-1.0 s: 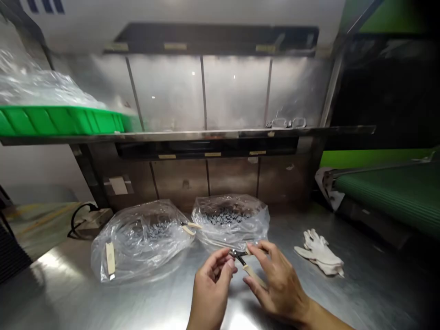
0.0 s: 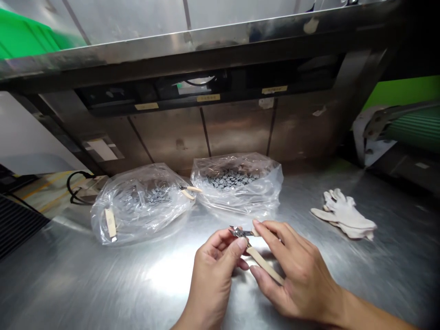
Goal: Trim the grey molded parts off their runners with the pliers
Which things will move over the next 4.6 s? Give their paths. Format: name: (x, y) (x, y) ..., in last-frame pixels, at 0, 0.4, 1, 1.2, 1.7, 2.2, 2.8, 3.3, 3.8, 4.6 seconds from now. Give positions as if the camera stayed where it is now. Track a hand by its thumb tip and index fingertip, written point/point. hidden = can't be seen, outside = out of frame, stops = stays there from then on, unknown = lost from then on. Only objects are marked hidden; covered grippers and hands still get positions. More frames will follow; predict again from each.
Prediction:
cream-handled cutting pliers: (252, 242) (251, 244) (252, 243) (251, 244) (257, 229) (255, 235) (253, 242) (253, 239) stops
small grey molded part: (232, 230) (232, 231) (234, 230) (233, 230) (222, 221) (234, 228) stops
left hand: (247, 238)/(244, 238) (247, 238)/(243, 238) (234, 230)/(236, 232) (233, 230)/(236, 236) (224, 223)/(226, 230) (232, 232)/(233, 228) stops
right hand: (259, 263)/(254, 224) (261, 262)/(253, 231) (261, 259)/(256, 231) (260, 258)/(257, 231) (263, 245)/(263, 218) (266, 252)/(262, 222) (263, 263)/(255, 226) (262, 267)/(254, 222) (262, 258)/(252, 222) (262, 262)/(252, 221)

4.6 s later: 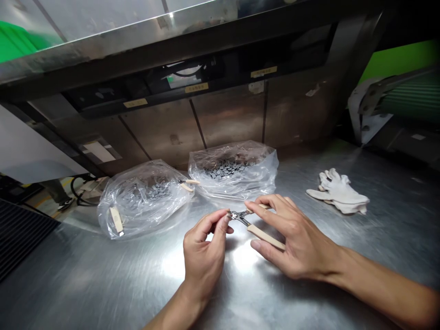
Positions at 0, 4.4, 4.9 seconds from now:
left hand: (227, 217)/(230, 212) (150, 210)/(140, 202) (130, 212)/(126, 204)

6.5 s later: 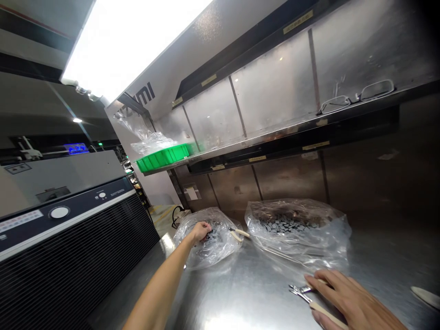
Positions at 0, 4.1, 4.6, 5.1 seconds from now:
cream-handled cutting pliers: (308, 296) hidden hidden (302, 279)
left hand: (214, 228)/(212, 227) (189, 255)/(200, 248) (193, 243)/(199, 241) (205, 230)/(208, 232)

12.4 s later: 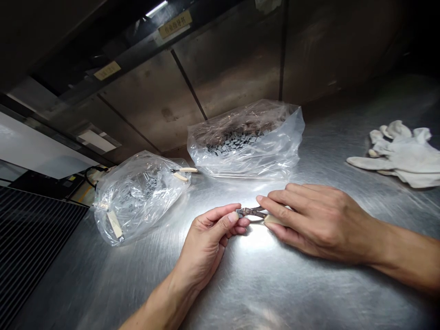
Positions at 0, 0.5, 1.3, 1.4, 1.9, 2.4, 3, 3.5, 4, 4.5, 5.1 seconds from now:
left hand: (241, 213)/(241, 207) (240, 213)/(238, 206) (239, 212)/(240, 206) (239, 213)/(240, 207) (240, 213)/(239, 205) (246, 220)/(239, 208) stops

